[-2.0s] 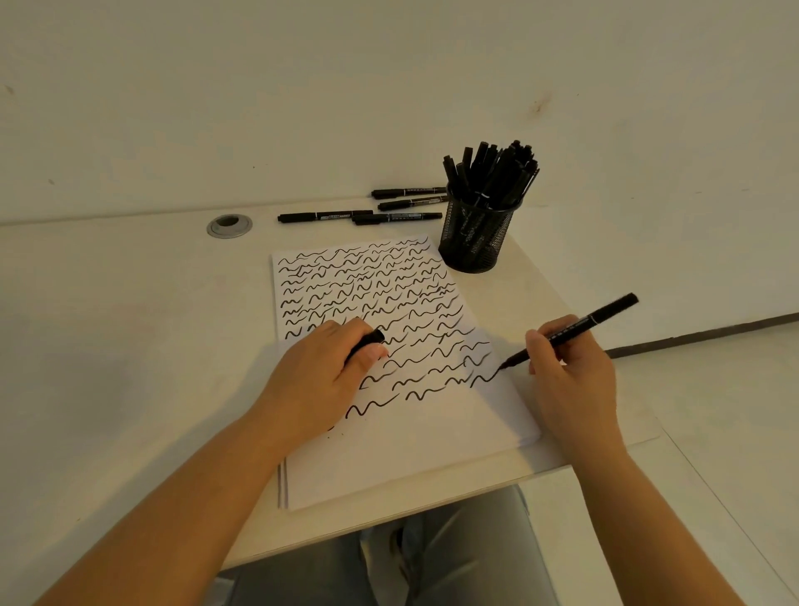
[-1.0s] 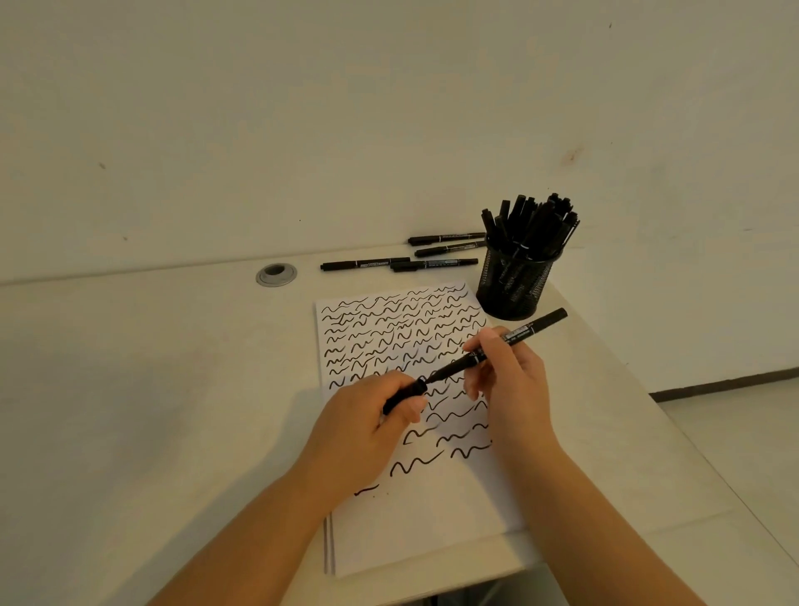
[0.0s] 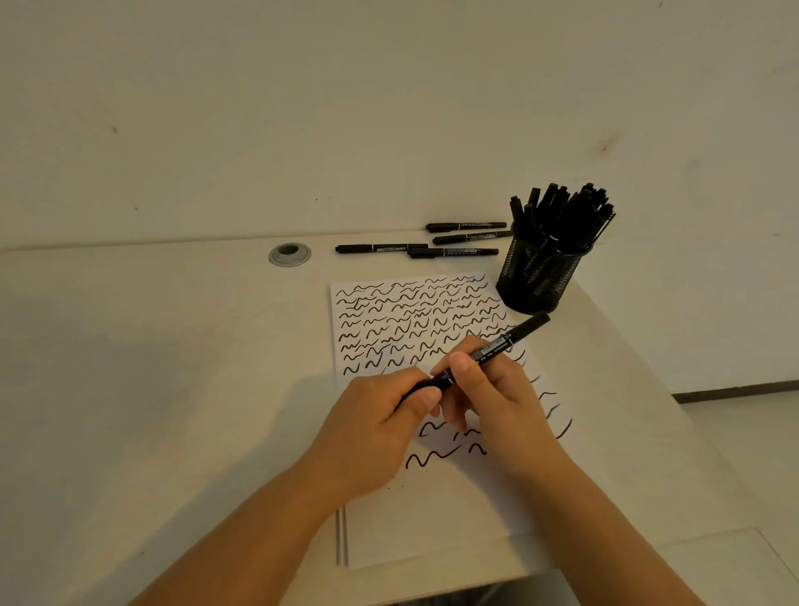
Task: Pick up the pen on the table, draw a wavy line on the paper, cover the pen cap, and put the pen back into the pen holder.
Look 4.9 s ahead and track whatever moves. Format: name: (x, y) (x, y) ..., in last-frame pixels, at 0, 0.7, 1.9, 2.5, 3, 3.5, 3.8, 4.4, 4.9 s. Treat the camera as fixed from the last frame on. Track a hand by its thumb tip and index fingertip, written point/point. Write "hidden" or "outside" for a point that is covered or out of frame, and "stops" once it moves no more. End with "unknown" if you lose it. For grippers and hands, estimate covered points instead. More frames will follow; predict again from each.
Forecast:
black marker pen: (481, 355) (484, 354) (647, 182) (593, 208) hidden hidden hidden hidden hidden
black marker pen: (454, 252) (454, 252) (454, 252) (454, 252) (456, 260) (427, 241) (474, 250) (502, 416) (526, 408)
black pen cap: hidden hidden hidden hidden hidden hidden hidden (440, 449) (314, 409)
left hand: (439, 386)/(445, 416) (440, 386)/(448, 413) (431, 272)/(424, 262) (432, 248)/(431, 236) (433, 252)/(426, 245) (402, 244)/(395, 243) (439, 276)/(446, 276) (442, 451)/(445, 479) (303, 408)/(319, 453)
right hand: (448, 354)/(431, 376) (448, 346)/(445, 395) (640, 170)/(629, 175) (567, 220)/(618, 150) (556, 234)/(568, 198) (560, 240)/(576, 200) (501, 269)/(494, 259) (455, 401)/(443, 450) (481, 394)/(474, 426)

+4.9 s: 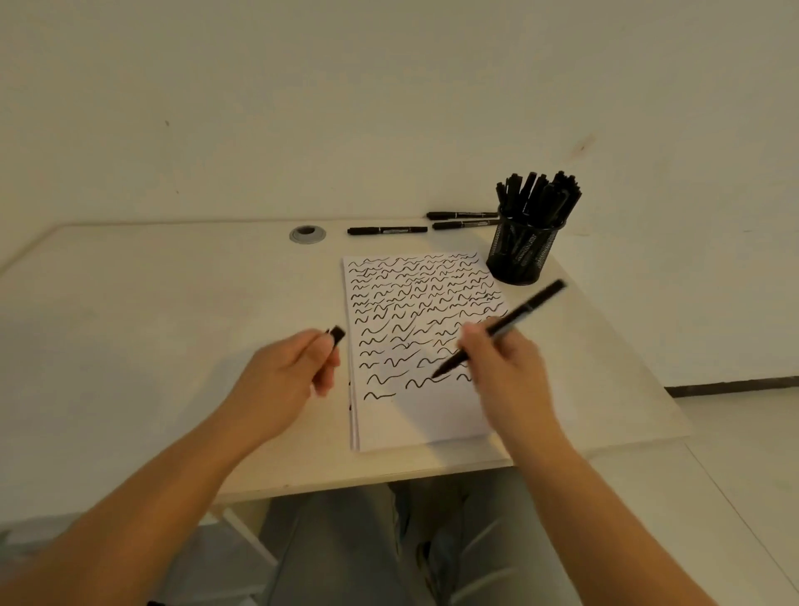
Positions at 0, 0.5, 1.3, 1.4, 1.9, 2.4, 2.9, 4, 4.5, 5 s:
black marker pen: (499, 329) (439, 367) (505, 316) (480, 304) (455, 319) (435, 337) (433, 336) (419, 329) (427, 291) (525, 169)
black pen cap: (335, 335) (368, 333) (366, 334) (365, 332) (371, 343) (380, 353) (381, 353) (369, 340) hidden hidden
left hand: (326, 335)/(338, 368) (366, 332)/(381, 354) (365, 334)/(375, 357) (365, 334)/(374, 355) (375, 345)/(383, 358) (388, 355)/(389, 364) (387, 349)/(389, 365) (370, 335)/(376, 346) (399, 272)/(403, 286) (455, 189)/(451, 184)
right hand: (466, 321)/(460, 344) (400, 372)/(403, 379) (464, 307)/(463, 319) (444, 300)/(440, 306) (440, 305)/(423, 319) (413, 328)/(403, 344) (410, 328)/(413, 344) (413, 317)/(407, 357) (415, 306)/(421, 289) (512, 170)/(522, 149)

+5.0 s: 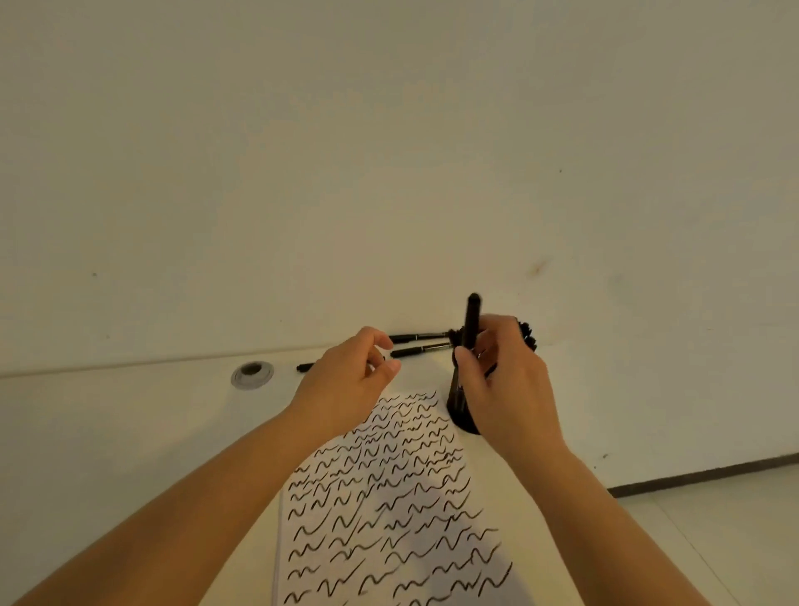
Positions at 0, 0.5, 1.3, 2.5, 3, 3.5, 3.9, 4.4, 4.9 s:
black marker pen: (468, 344) (514, 312) hidden hidden hidden hidden hidden hidden hidden
black marker pen: (422, 350) (422, 350) (432, 348) (417, 465) (428, 542) outside outside (451, 493) (413, 494)
black pen cap: hidden hidden hidden (368, 488) (364, 582) (329, 530) (324, 533) (321, 537) (318, 540)
left hand: (398, 354)/(395, 344) (406, 345)/(406, 334) (415, 347)/(411, 346) (385, 489)/(388, 472) (354, 579)/outside (326, 530)/(335, 569) (321, 538)/(333, 567) (325, 541)/(336, 557) (324, 545)/(334, 555)
right hand: (455, 344)/(464, 321) (508, 311)/(537, 247) (481, 330)/(477, 329) (411, 448)/(394, 465) (411, 516)/(394, 558) outside outside (404, 486)/(401, 498) (396, 477)/(375, 501)

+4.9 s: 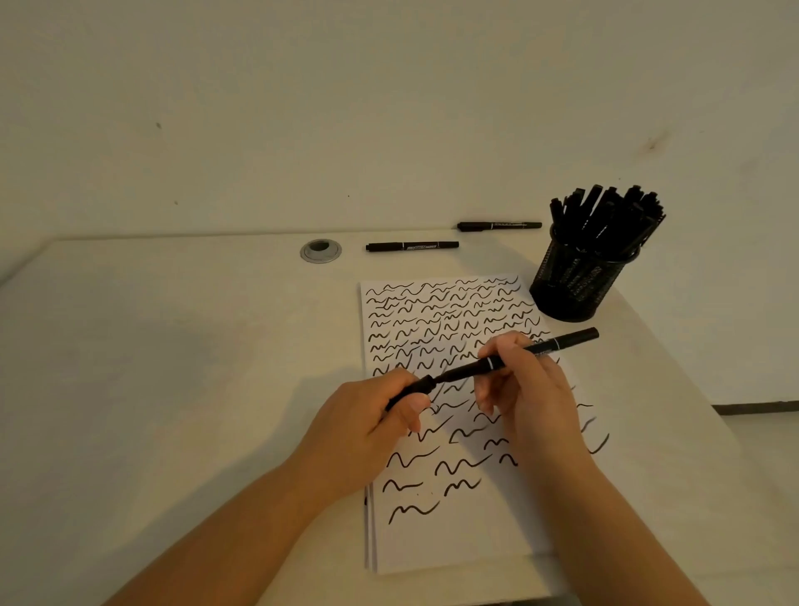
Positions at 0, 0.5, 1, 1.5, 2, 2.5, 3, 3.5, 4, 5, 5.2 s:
black marker pen: (517, 356) (480, 372) (485, 374) (470, 356) (510, 305) (672, 213) (618, 223) hidden hidden hidden hidden
black marker pen: (412, 246) (412, 246) (412, 246) (412, 246) (412, 246) (412, 246) (412, 246) (411, 248) (484, 235) (530, 403) (608, 385)
black pen cap: hidden hidden hidden hidden hidden hidden hidden hidden hidden (486, 440) (458, 474)
left hand: (425, 392)/(428, 407) (433, 402)/(430, 421) (423, 401)/(430, 425) (430, 386)/(437, 408) (466, 318)/(488, 355) (415, 255)/(412, 250) (395, 248)/(395, 234) (393, 244)/(388, 242) (456, 254)/(462, 251) (481, 434)/(491, 489) (457, 437)/(468, 508)
right hand: (498, 339)/(478, 358) (447, 366)/(436, 387) (440, 376)/(410, 395) (449, 352)/(437, 395) (493, 320)/(490, 295) (669, 194)/(640, 208) (589, 231)/(621, 175) (581, 243)/(598, 194) (544, 274)/(539, 262) (505, 387)/(486, 426) (598, 357)/(584, 389)

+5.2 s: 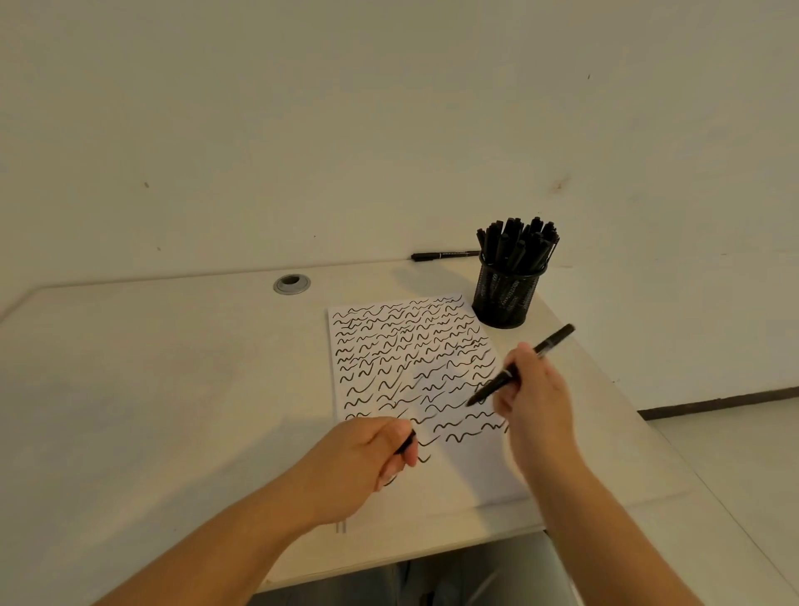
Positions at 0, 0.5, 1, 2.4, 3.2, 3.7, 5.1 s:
black marker pen: (521, 365) (506, 424) (479, 434) (471, 357) (435, 374) (432, 369) (549, 236)
black pen cap: (407, 441) (381, 384) (381, 384) (382, 389) (391, 395) (393, 390) hidden
left hand: (406, 413)/(416, 466) (383, 383)/(393, 408) (384, 386)/(392, 410) (398, 394)/(400, 391) (400, 397)/(404, 412) (399, 391)/(407, 410) (445, 256)/(451, 266)
right hand: (512, 345)/(501, 368) (473, 409)/(477, 431) (442, 428)/(441, 442) (460, 344)/(451, 357) (413, 374)/(413, 385) (408, 369)/(406, 379) (542, 233)/(539, 234)

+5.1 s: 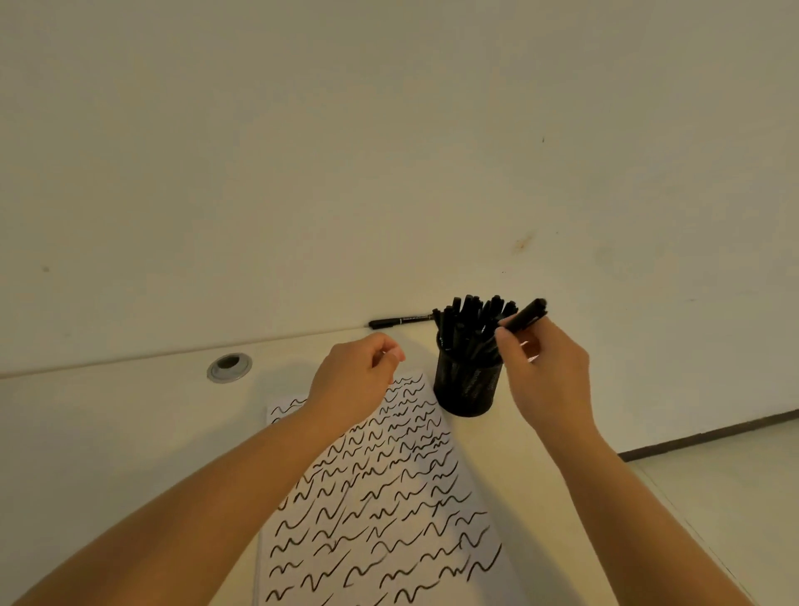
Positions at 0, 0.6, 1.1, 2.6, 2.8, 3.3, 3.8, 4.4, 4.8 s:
black marker pen: (403, 320) (411, 319) (415, 323) (411, 530) (438, 531) (497, 574) (487, 580) (502, 487) (449, 479)
black pen cap: hidden hidden hidden (355, 569) outside (356, 527) (349, 530) (354, 538) (352, 518)
left hand: (395, 346)/(404, 355) (390, 331)/(392, 312) (387, 325)/(389, 325) (354, 570)/(365, 603) outside (368, 525)/(362, 554) (361, 526)/(356, 565) (372, 538)/(358, 567) (357, 519)/(364, 535)
right hand: (500, 325)/(497, 326) (484, 325)/(508, 272) (487, 335)/(487, 307) (368, 530)/(351, 561) (417, 511)/(395, 554) (444, 576)/(444, 584) (434, 582)/outside (457, 475)/(452, 489) (434, 461)/(410, 484)

